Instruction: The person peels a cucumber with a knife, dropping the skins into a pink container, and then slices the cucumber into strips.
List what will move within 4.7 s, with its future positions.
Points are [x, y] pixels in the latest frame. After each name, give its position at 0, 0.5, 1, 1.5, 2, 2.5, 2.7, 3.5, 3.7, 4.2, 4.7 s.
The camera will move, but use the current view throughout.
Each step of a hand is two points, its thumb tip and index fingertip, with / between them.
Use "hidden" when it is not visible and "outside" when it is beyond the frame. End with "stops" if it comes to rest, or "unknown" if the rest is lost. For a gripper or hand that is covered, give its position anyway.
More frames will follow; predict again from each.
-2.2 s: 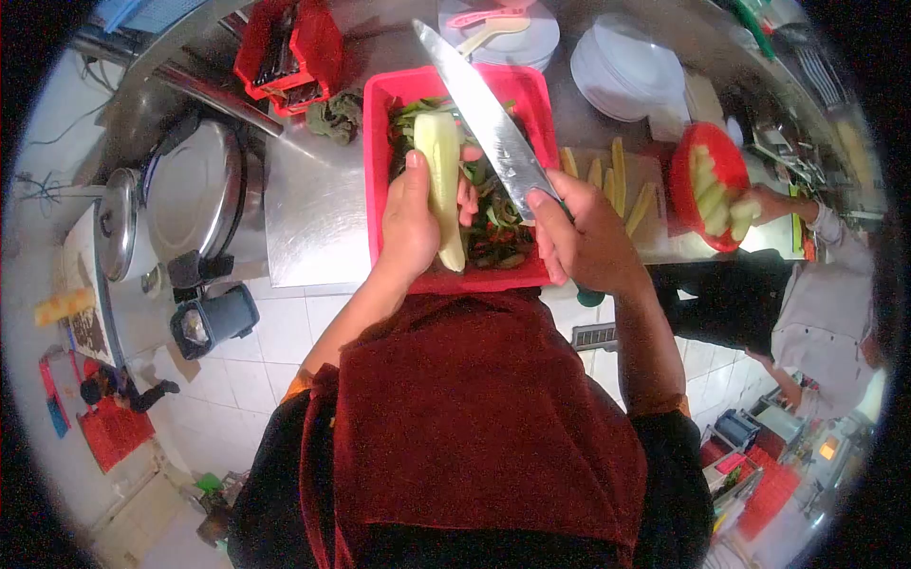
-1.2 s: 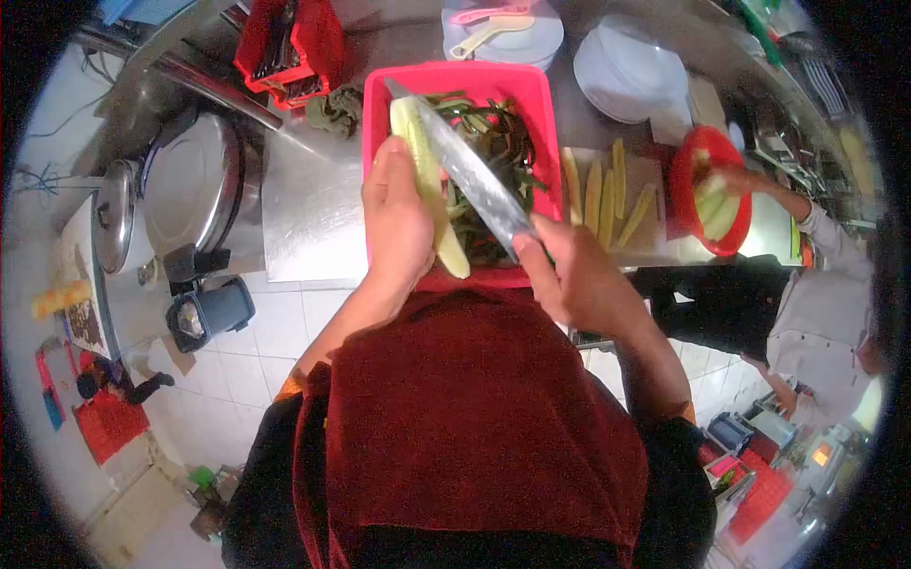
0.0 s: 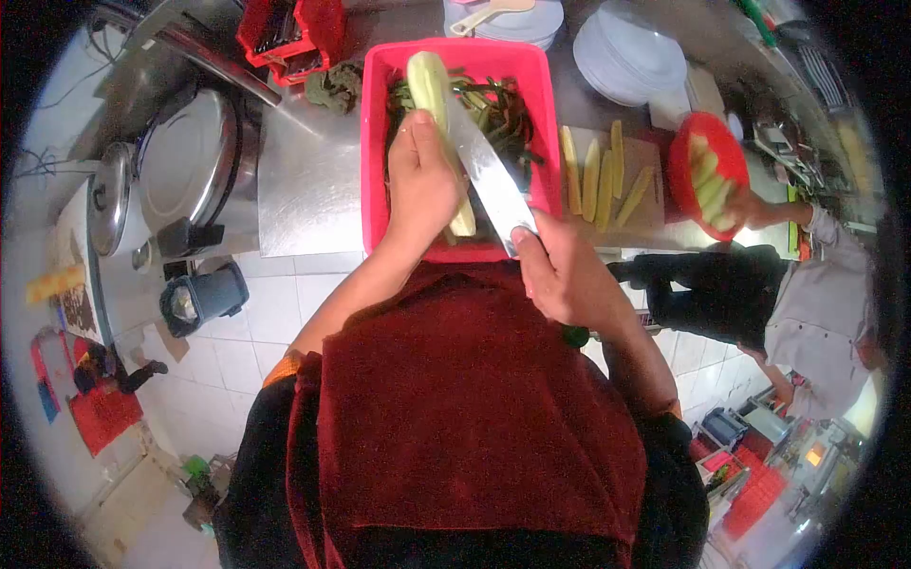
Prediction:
large knife with green handle: [498, 193] [486, 202] [480, 201] [480, 198] [488, 191] [502, 193] [505, 190] [527, 169] [530, 170] [547, 176] [538, 177]
peeled cucumber piece: [441, 139] [425, 124] [415, 126] [418, 130] [430, 138] [444, 131] [448, 133] [457, 142] [465, 137] [505, 145] [483, 163]
left hand: [423, 107]/[453, 123] [402, 94]/[434, 93] [391, 109]/[429, 104] [387, 103]/[425, 99] [406, 75]/[448, 88] [406, 72]/[453, 83] [414, 74]/[462, 89] [422, 92]/[462, 98] [428, 90]/[472, 98] [486, 94]/[492, 114] [456, 114]/[487, 126]
right hand: [521, 232]/[524, 246] [512, 250]/[515, 249] [497, 240]/[503, 241] [498, 224]/[495, 234] [506, 224]/[504, 239] [521, 219]/[522, 238] [526, 222]/[526, 240] [579, 220]/[582, 211] [583, 221]/[584, 209] [583, 218]/[585, 199] [568, 215]/[569, 204]

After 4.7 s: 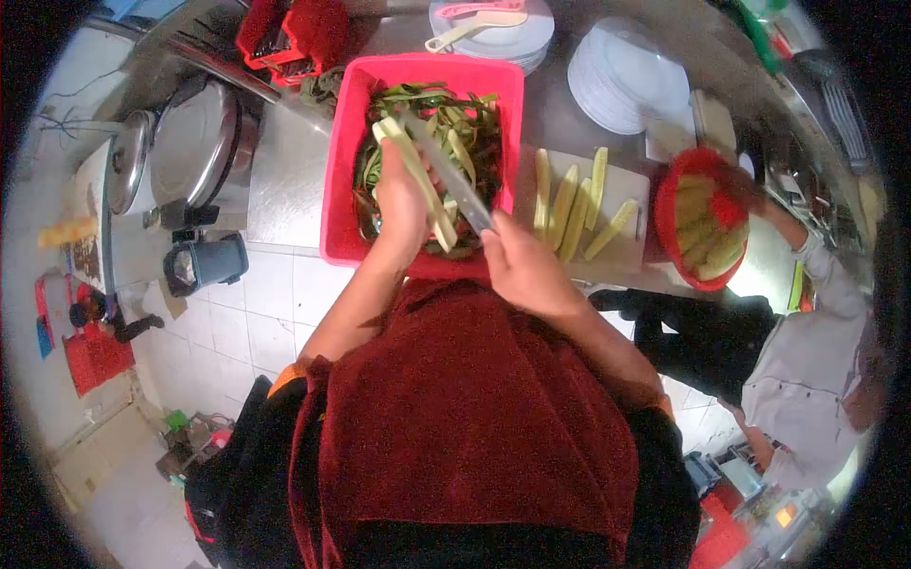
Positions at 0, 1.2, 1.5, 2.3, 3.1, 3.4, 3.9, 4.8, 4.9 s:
large knife with green handle: [464, 196] [746, 242] [729, 269] [574, 198] [436, 144] [437, 167] [453, 186] [458, 221] [455, 223]
peeled cucumber piece: [419, 179] [718, 239] [719, 230] hidden hidden hidden hidden hidden hidden
peeled cucumber piece: [541, 192] [542, 196] [511, 193] [415, 178] [409, 179] [408, 179] [416, 177] [409, 165] [401, 163]
left hand: [383, 135]/[417, 146] [589, 203]/[577, 186] [544, 191]/[531, 181] [443, 118]/[484, 131] [360, 133]/[402, 142] [360, 138]/[398, 141] [358, 139]/[399, 145] [363, 126]/[405, 150] [356, 127]/[397, 143]
right hand: [490, 236]/[495, 225] [725, 261]/[741, 259] [712, 304]/[719, 296] [598, 242]/[593, 251] [478, 188]/[476, 181] [472, 217]/[481, 214] [491, 244]/[501, 243] [493, 278]/[499, 270] [488, 286]/[494, 275]

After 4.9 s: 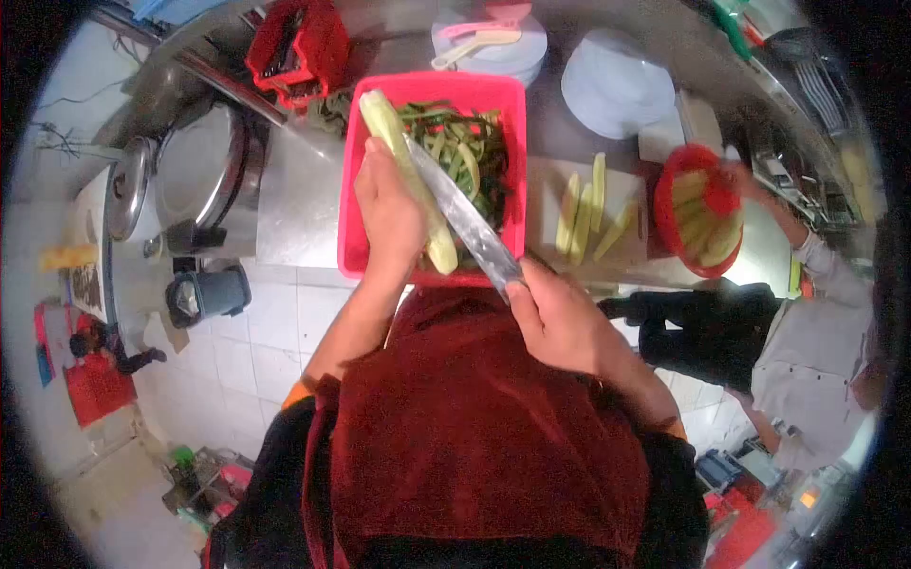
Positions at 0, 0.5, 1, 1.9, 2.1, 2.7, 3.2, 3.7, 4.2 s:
large knife with green handle: [474, 230] [466, 226] [429, 173] [391, 148] [391, 143] [392, 143] [400, 144] [415, 138] [465, 103]
peeled cucumber piece: [410, 181] [402, 176] [370, 122] [336, 97] [337, 93] [343, 91] [350, 99] [364, 103] [384, 89]
left hand: [374, 140]/[412, 156] [358, 134]/[404, 139] [333, 85]/[376, 95] [307, 66]/[343, 72] [306, 65]/[342, 70] [316, 70]/[348, 71] [324, 83]/[355, 79] [336, 84]/[368, 81] [351, 87]/[375, 75]
right hand: [511, 288]/[515, 278] [509, 291]/[515, 283] [463, 221]/[468, 218] [417, 186]/[428, 183] [416, 178]/[425, 176] [415, 178]/[422, 172] [421, 172]/[426, 170] [440, 156]/[447, 164] [463, 101]/[449, 109]

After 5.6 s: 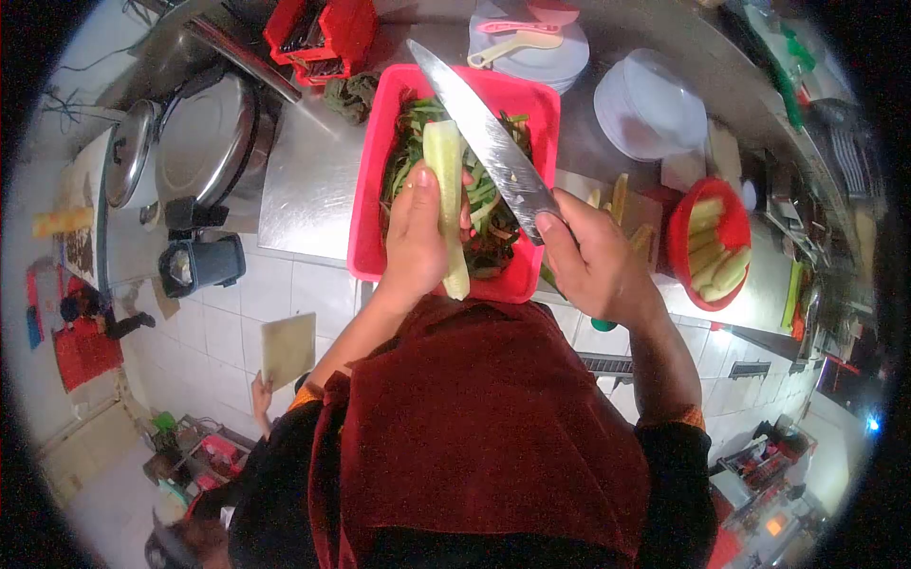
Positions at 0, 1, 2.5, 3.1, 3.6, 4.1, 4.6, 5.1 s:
large knife with green handle: [505, 164] [485, 214] [473, 249] [475, 266] [480, 279] [485, 273] [529, 257] [530, 199]
peeled cucumber piece: [448, 206] [427, 198] [413, 160] [398, 153] [398, 147] [410, 146] [414, 183] [471, 175]
left hand: [419, 163]/[467, 174] [395, 144]/[435, 162] [382, 126]/[422, 147] [359, 119]/[413, 145] [359, 123]/[410, 132] [381, 118]/[427, 133] [419, 155]/[422, 168] [466, 160]/[498, 174]
right hand: [541, 218]/[552, 223] [515, 256]/[517, 256] [500, 295]/[505, 293] [507, 308]/[516, 306] [509, 317]/[516, 314] [508, 301]/[504, 321] [538, 269]/[536, 289] [493, 240]/[508, 213]

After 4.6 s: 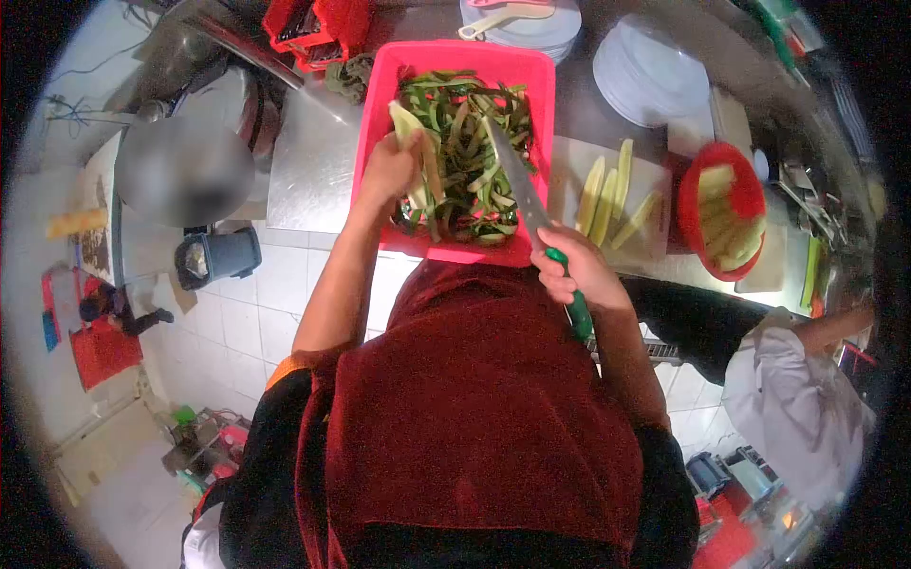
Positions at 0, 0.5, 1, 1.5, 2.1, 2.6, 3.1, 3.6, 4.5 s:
large knife with green handle: [532, 213] [528, 153] [743, 257] [729, 245] [691, 257] [614, 168] [496, 157] [493, 163] [472, 222]
peeled cucumber piece: [417, 154] [467, 135] [710, 219] [743, 189] [743, 189] hidden hidden hidden hidden
peeled cucumber piece: [589, 196] [589, 196] [589, 196] [589, 196] [604, 192] [517, 161] [409, 163] [402, 156] [399, 150]
left hand: [418, 123]/[423, 137] [459, 117]/[492, 130] [507, 81]/[509, 96] [558, 110]/[547, 111] [616, 202]/[593, 178] [505, 115]/[540, 130] [383, 134]/[418, 133] [380, 133]/[411, 129] [374, 119]/[406, 109]
right hand: [542, 225]/[542, 247] [491, 194]/[507, 170] [707, 265]/[713, 258] [713, 259]/[711, 263] [692, 285]/[690, 288] [646, 211]/[644, 229] [532, 201]/[546, 202] [531, 218]/[544, 215] [503, 269]/[513, 260]

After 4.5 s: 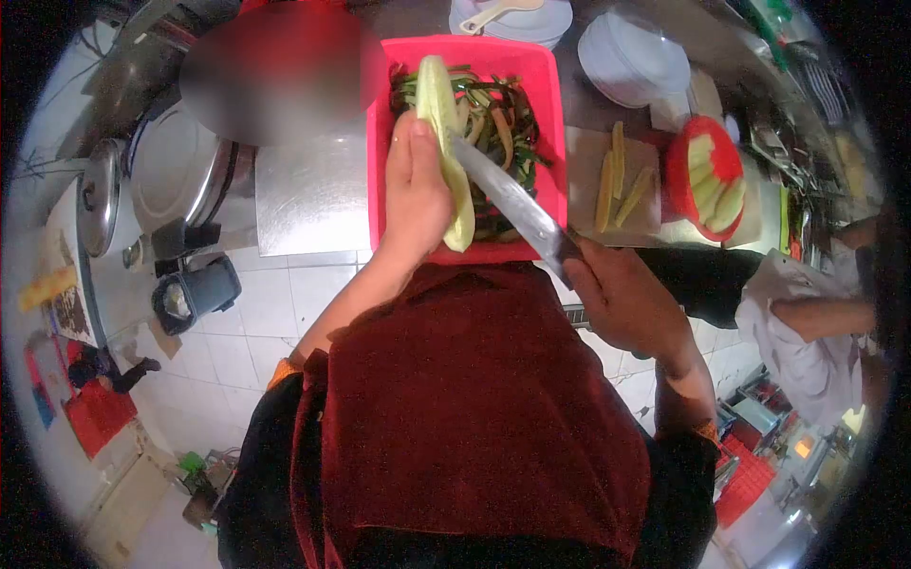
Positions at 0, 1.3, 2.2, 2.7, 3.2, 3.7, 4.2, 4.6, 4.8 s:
large knife with green handle: [530, 220] [517, 249] [589, 218] [610, 175] [722, 203] [626, 159] [573, 140] [577, 147] [588, 159]
peeled cucumber piece: [446, 152] [430, 152] [538, 171] [546, 220] [578, 163] [569, 164] [499, 160] [499, 157] [512, 160]
left hand: [420, 119]/[444, 108] [394, 131]/[433, 129] [529, 171]/[533, 146] [557, 193]/[561, 188] [587, 135]/[589, 115] [550, 106]/[581, 113] [469, 106]/[510, 116] [472, 105]/[512, 117] [488, 107]/[523, 126]
right hand: [572, 262]/[571, 252] [544, 278]/[551, 282] [594, 190]/[580, 182] [612, 191]/[593, 179] [720, 203]/[713, 205] [657, 200]/[653, 209] [621, 177]/[625, 185] [628, 188]/[629, 193] [630, 199]/[630, 207]

